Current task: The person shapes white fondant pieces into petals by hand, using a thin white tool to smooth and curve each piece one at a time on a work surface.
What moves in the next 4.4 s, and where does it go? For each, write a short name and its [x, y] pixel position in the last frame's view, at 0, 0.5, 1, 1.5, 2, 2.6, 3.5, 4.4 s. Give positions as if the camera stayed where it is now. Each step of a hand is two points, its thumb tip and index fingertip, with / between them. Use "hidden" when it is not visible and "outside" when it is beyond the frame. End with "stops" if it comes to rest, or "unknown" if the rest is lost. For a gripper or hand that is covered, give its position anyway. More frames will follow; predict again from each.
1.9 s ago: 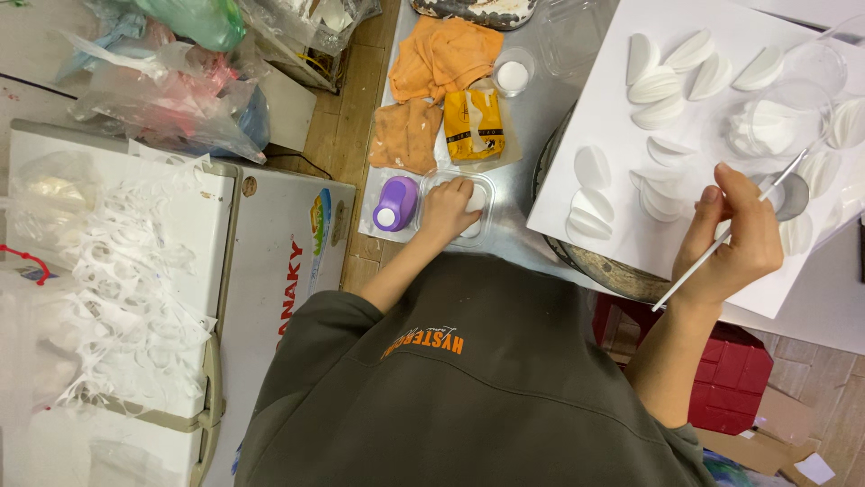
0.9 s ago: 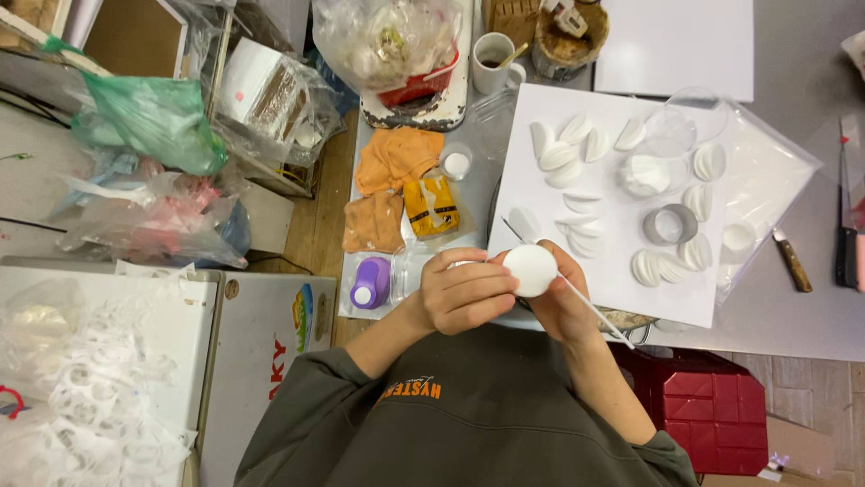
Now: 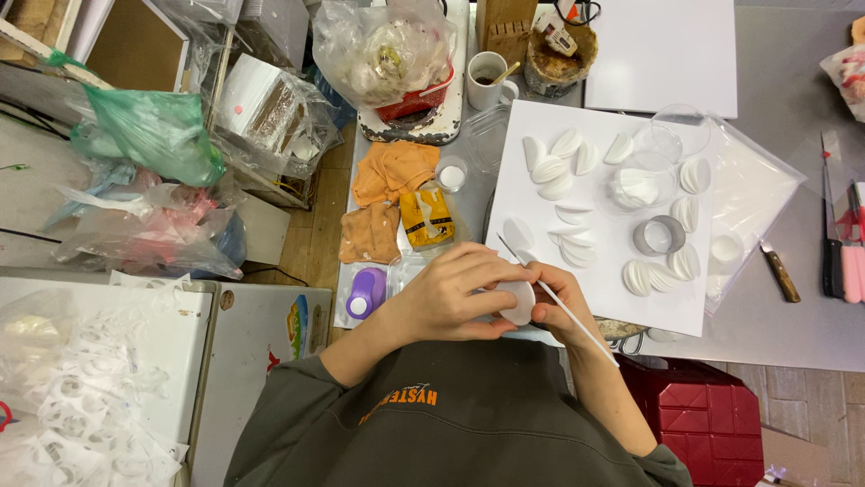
thin white brush tool: [558, 300] [563, 293] [563, 289] [546, 286] [548, 291] [558, 294] [547, 306] [572, 306]
white fondant petal disc: [516, 299] [519, 262] [528, 254] [510, 263] [511, 266] [509, 270] [510, 281] [523, 281]
left hand: [510, 325]/[503, 306] [499, 277]/[488, 264] [501, 262]/[497, 250] [512, 268]/[519, 246] [497, 262]/[487, 256] [503, 265]/[495, 260] [505, 272]/[497, 275] [503, 273]/[503, 266]
right hand: [540, 311]/[516, 289] [515, 284]/[520, 258] [518, 263]/[526, 256] [505, 269]/[516, 262] [509, 265]/[517, 257] [513, 270]/[525, 265] [510, 277]/[515, 273] [526, 279]/[534, 273]

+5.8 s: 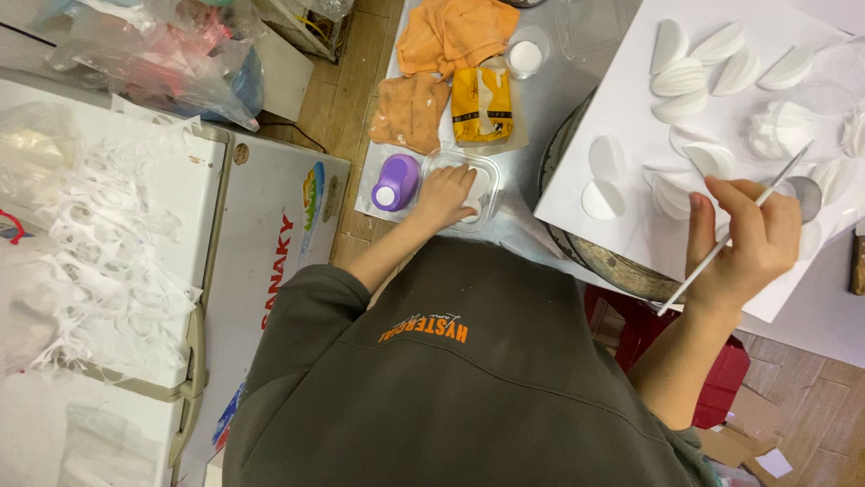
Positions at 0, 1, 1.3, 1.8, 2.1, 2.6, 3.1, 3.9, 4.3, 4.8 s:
thin white brush tool: [734, 229] [767, 266] [619, 255] [637, 245] [622, 239] [624, 261] [618, 254] [634, 271] [624, 266] [624, 260]
white fondant petal disc: hidden [469, 173] [537, 192] [567, 210] [588, 229] [569, 253] [572, 256] [575, 259] [581, 223] [591, 209]
left hand: [470, 213]/[472, 175] [476, 188]/[466, 160] [541, 213]/[516, 177] [560, 217]/[558, 170] [569, 240]/[567, 237] [564, 280]/[554, 263] [564, 281]/[561, 261] [564, 285]/[568, 269] [567, 245]/[561, 218] [571, 209]/[571, 195]
right hand: [690, 199]/[709, 190] [746, 207]/[746, 211] [567, 229]/[577, 198] [582, 217]/[598, 205] [634, 247]/[588, 221] [589, 265]/[570, 228] [603, 273]/[573, 236] [601, 266]/[577, 240] [570, 248]/[583, 217] [577, 222]/[589, 211]

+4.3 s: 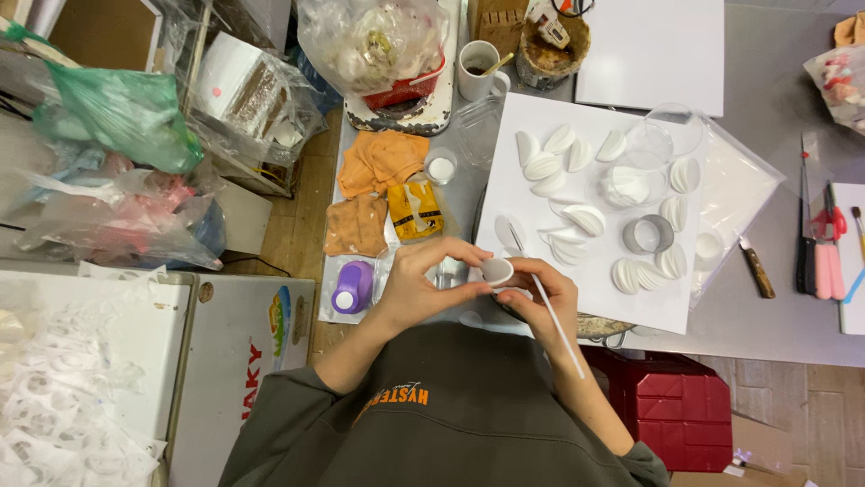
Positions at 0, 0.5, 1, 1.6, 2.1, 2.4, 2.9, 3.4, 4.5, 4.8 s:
thin white brush tool: [546, 300] [545, 296] [549, 293] [528, 307] [521, 285] [524, 285] [519, 294] [515, 303] [532, 302] [566, 309]
white fondant petal disc: [497, 271] [504, 258] [505, 263] [482, 263] [482, 257] [483, 261] [484, 267] [483, 273] [495, 277] [538, 250]
left hand: [486, 290]/[475, 269] [485, 260]/[481, 250] [486, 271]/[479, 250] [481, 265]/[491, 247] [475, 259]/[477, 253] [476, 262]/[470, 257] [470, 265]/[469, 260] [487, 275]/[476, 271] [484, 278]/[475, 276] [446, 264]/[445, 226]
right hand: [498, 295]/[503, 268] [499, 272]/[507, 261] [500, 275]/[506, 270] [481, 272]/[486, 263] [488, 257]/[494, 254] [481, 273]/[490, 258] [485, 270]/[489, 262] [486, 274]/[489, 270] [500, 272]/[507, 269] [547, 254]/[548, 252]

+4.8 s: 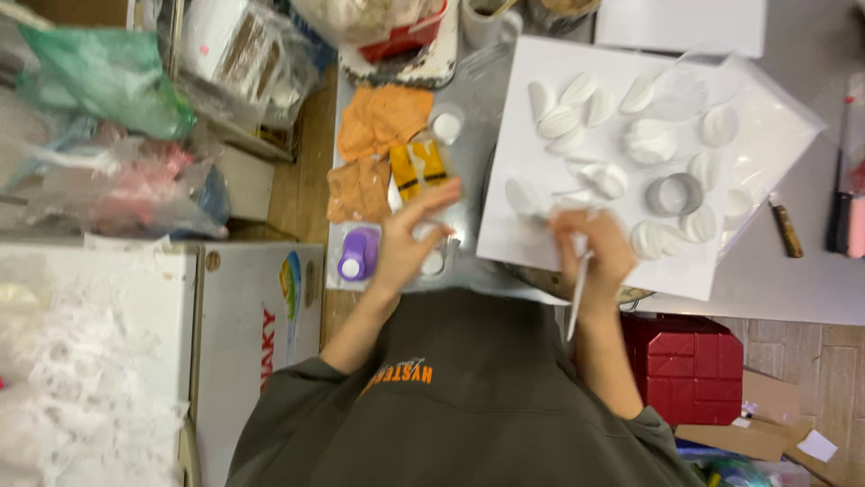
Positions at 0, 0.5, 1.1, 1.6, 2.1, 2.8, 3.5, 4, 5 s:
thin white brush tool: [580, 281] [598, 228] [603, 243] [595, 248] [557, 267] [557, 273] [570, 275] [552, 276] [513, 275]
white fondant petal disc: [551, 219] [561, 192] stops
white fondant petal disc: hidden hidden hidden [442, 224] [501, 238] [513, 256] [507, 256] [506, 230] [476, 237]
left hand: [454, 234]/[453, 194] [424, 243]/[424, 236] [449, 241]/[438, 218] [446, 234]/[425, 220] [480, 260]/[460, 232] [504, 296]/[492, 280] [500, 294]/[497, 263] [481, 240]/[482, 222] [465, 227]/[466, 215]
right hand: [561, 224]/[562, 221] [564, 205]/[573, 192] [573, 215]/[578, 211] [561, 221]/[567, 217] [512, 241]/[515, 238] [525, 282]/[508, 248] [545, 284]/[517, 245] [504, 247]/[505, 235] [475, 242]/[483, 240]

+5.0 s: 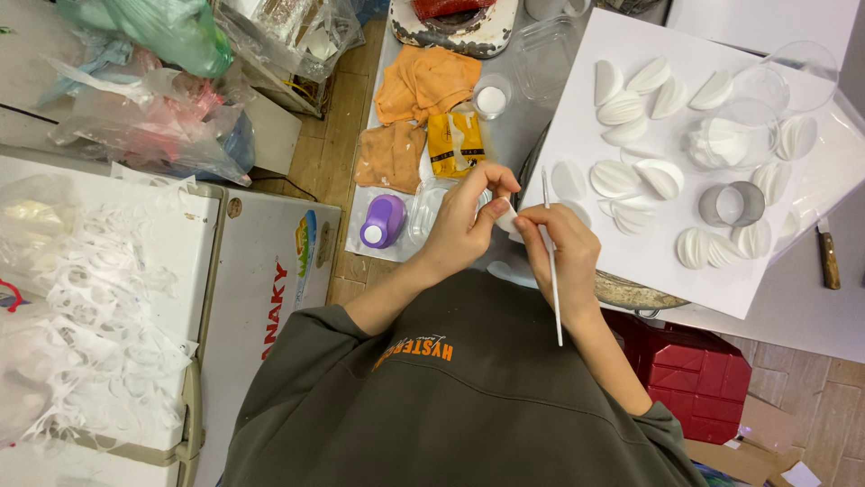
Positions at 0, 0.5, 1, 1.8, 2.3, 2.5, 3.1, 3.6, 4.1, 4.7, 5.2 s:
thin white brush tool: [551, 257] [546, 262] [562, 268] [572, 268] [601, 238] [575, 234] [545, 268] [549, 285] [686, 267] [728, 242] [681, 207]
white fondant petal disc: [506, 218] [497, 218] [491, 230] [501, 237] [578, 192] [570, 186] [563, 170] stops
white fondant petal disc: [503, 271] [503, 271] [503, 271] [503, 271] [448, 245] [444, 248] hidden hidden [656, 224] [701, 180] [611, 163]
left hand: [507, 201]/[511, 188] [505, 217]/[504, 198] [506, 233]/[502, 209] [497, 227]/[490, 225] [448, 259]/[443, 244] [449, 267]/[453, 250] [429, 223]/[428, 218] [434, 212]/[433, 205] [614, 239]/[634, 222] [679, 215]/[689, 195] [598, 174]/[600, 136]
right hand: [516, 218]/[524, 217] [511, 224]/[519, 223] [520, 234]/[530, 232] [524, 238]/[528, 237] [568, 205]/[571, 204] [553, 213]/[547, 204] [513, 251]/[509, 241] [507, 267]/[505, 248] [666, 231]/[620, 211] [701, 198]/[691, 175] [630, 166]/[639, 156]

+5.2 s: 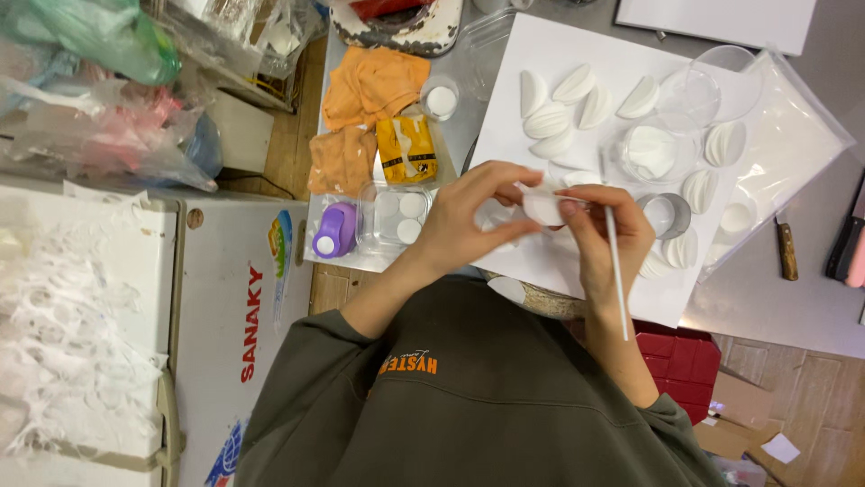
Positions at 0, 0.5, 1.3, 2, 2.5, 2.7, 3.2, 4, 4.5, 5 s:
thin white brush tool: [614, 246] [625, 281] [603, 302] [608, 301] [608, 311] [622, 306] [616, 321] [590, 331] [586, 336] [830, 264]
white fondant petal disc: [543, 207] [555, 248] [536, 275] [533, 277] [545, 269] [556, 270] [542, 278] [542, 298] [546, 291] [499, 254]
left hand: [528, 221]/[528, 183] [489, 283]/[486, 278] [521, 274]/[521, 254] [512, 263]/[529, 246] [529, 305]/[535, 292] [531, 309]/[539, 270] [521, 300]/[527, 261] [518, 321]/[533, 283] [524, 306]/[542, 271] [479, 264]/[497, 238]
right hand: [565, 205]/[573, 194] [571, 242]/[583, 232] [551, 270]/[563, 258] [561, 271]/[557, 258] [554, 275]/[568, 250] [566, 277]/[582, 257] [551, 307]/[581, 278] [540, 299]/[552, 297] [542, 286]/[551, 293] [785, 182]/[796, 189]

